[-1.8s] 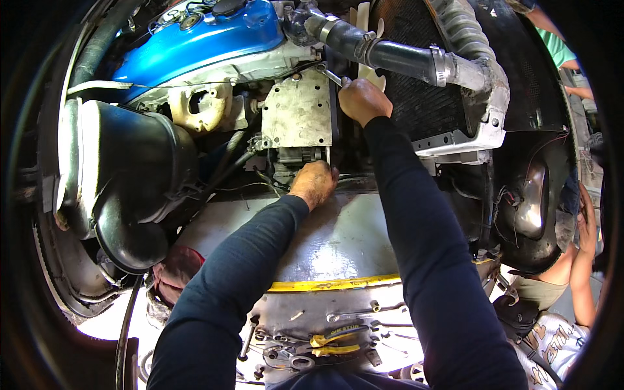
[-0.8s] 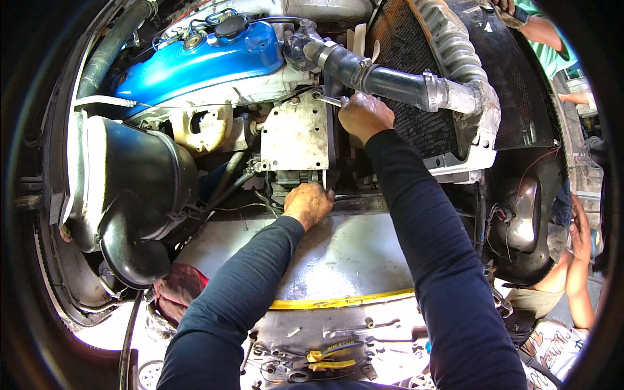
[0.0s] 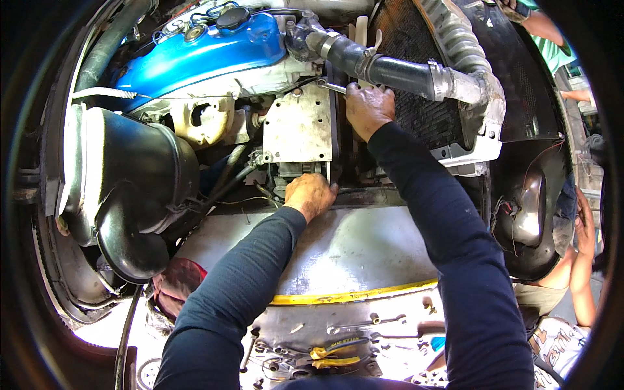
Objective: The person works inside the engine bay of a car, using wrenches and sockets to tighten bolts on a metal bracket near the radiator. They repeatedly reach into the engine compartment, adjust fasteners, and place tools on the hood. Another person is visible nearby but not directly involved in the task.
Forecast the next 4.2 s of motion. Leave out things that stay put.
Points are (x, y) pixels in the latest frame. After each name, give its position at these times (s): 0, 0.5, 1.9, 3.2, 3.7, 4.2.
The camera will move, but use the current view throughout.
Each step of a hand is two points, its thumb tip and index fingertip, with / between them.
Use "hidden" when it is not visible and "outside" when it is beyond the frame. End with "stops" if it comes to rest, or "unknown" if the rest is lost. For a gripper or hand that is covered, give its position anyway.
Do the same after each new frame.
silver combination wrench: (338, 89) (342, 89) (335, 89) (321, 94) (319, 93) (312, 105)
left hand: (335, 186)/(319, 192) (348, 175)/(345, 179) (344, 165)/(342, 166) (300, 118)/(294, 92) (262, 126)/(272, 139) (284, 124)/(264, 129)
right hand: (351, 97)/(356, 91) (350, 99)/(360, 96) (339, 98)/(341, 97) (330, 91)/(342, 95) (326, 90)/(343, 96) (312, 119)/(321, 127)

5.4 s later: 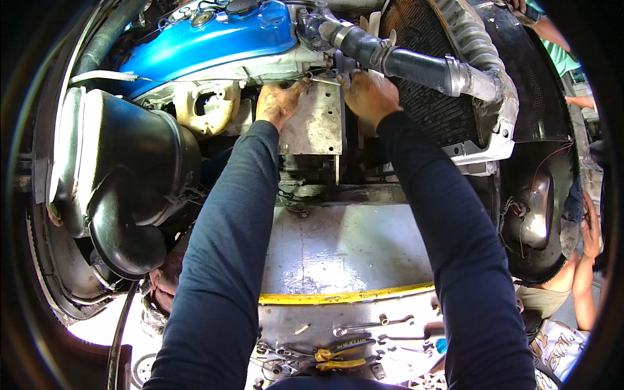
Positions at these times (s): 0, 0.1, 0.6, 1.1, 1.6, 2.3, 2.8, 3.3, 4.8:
right hand: (340, 81)/(352, 85) (340, 69)/(353, 67) (340, 72)/(355, 68) (344, 90)/(351, 85) (344, 88)/(355, 82) (347, 83)/(350, 68) (344, 100)/(352, 95) (357, 83)/(339, 71) (359, 86)/(354, 69)

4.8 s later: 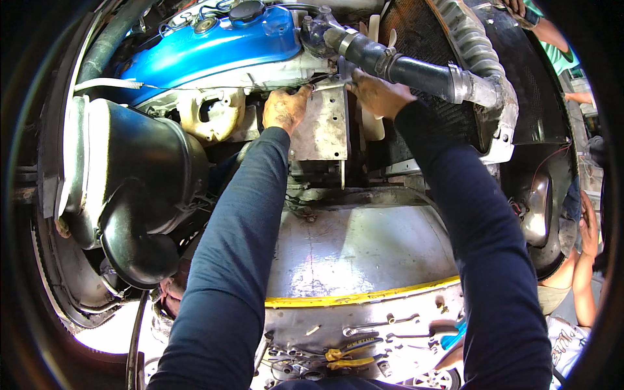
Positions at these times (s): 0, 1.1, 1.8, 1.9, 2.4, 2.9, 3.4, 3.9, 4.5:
silver combination wrench: (334, 86) (337, 102) (332, 81) (331, 84) (332, 80) (332, 84) (330, 86) (329, 82) (404, 341)
left hand: (299, 92)/(296, 91) (295, 94)/(301, 88) (298, 90)/(292, 90) (309, 87)/(291, 98) (295, 88)/(294, 88) (306, 86)/(288, 96) (307, 88)/(286, 94) (290, 100)/(271, 106) (262, 334)/(253, 326)
right hand: (361, 90)/(356, 74) (343, 116)/(350, 118) (354, 82)/(341, 69) (359, 89)/(350, 77) (342, 73)/(346, 56) (345, 84)/(352, 64) (361, 82)/(355, 68) (351, 77)/(352, 66) (398, 303)/(400, 285)

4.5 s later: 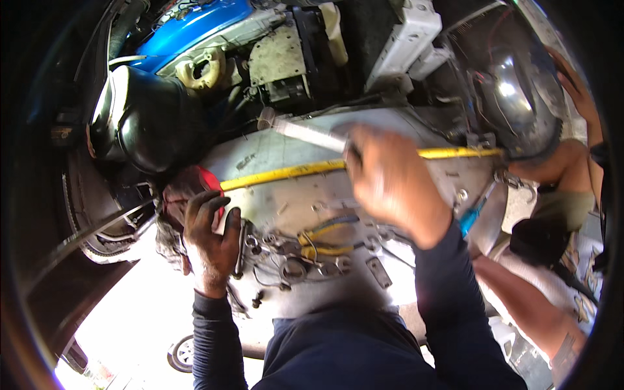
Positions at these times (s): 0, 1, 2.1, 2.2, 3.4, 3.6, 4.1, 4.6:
silver combination wrench: (312, 136) (403, 258) stops
steel bolt: hidden hidden hidden hidden (272, 276) (277, 275) (283, 273) (298, 261)
small metal nut: hidden hidden hidden hidden (319, 270) (320, 279) (319, 267) (331, 262)
left hand: (233, 211)/(224, 201) (287, 292)/(282, 284) (299, 298)/(307, 288) (304, 300)/(309, 289) (308, 286)/(305, 270) (313, 286)/(311, 270) (314, 281)/(314, 269) (324, 272)/(322, 259)
right hand: (355, 162)/(352, 143) (376, 270)/(390, 255) (466, 190)/(469, 172) (460, 190)/(467, 171) (323, 275)/(321, 263) (324, 278)/(322, 267) (328, 272)/(329, 266) (338, 268)/(341, 260)

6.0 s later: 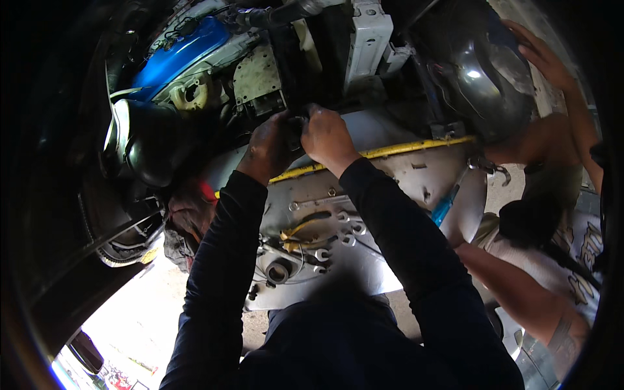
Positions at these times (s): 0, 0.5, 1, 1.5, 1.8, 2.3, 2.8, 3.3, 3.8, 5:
steel bolt: (296, 119) (300, 101) (299, 99) (293, 100) (289, 104) (293, 103) (298, 99) (303, 99) (300, 98) (296, 102)
left hand: (294, 115)/(308, 116) (283, 122)/(281, 116) (284, 102)/(277, 101) (279, 102)/(271, 101) (273, 99)/(269, 102) (279, 101)/(275, 95) (277, 102)/(277, 100) (284, 104)/(279, 102) (282, 100)/(281, 98) (279, 105)/(272, 104)
right hand: (307, 125)/(309, 120) (302, 105)/(304, 104) (299, 99)/(296, 98) (295, 101)/(294, 98) (287, 104)/(292, 100) (293, 104)/(293, 102) (297, 101)/(293, 96) (301, 100)/(295, 97) (301, 99)/(293, 98) (300, 103)/(291, 102)

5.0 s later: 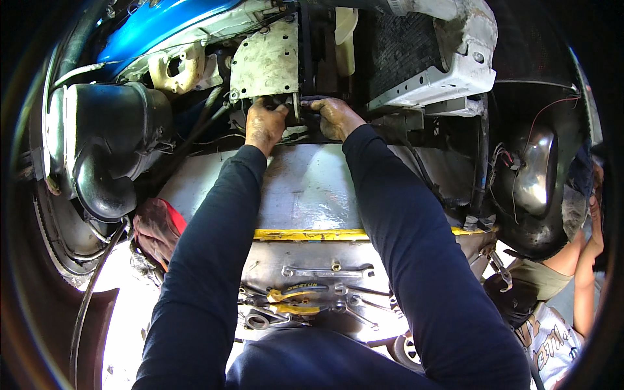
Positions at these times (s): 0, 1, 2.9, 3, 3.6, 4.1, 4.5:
left hand: (285, 106)/(276, 101) (285, 102)/(290, 103) (286, 110)/(298, 115) (288, 113)/(292, 118) (284, 133)/(271, 132) (280, 129)/(276, 125) (285, 124)/(274, 119)
right hand: (309, 105)/(300, 102) (299, 107)/(296, 102) (309, 100)/(304, 110) (310, 103)/(304, 111) (319, 95)/(311, 101) stops

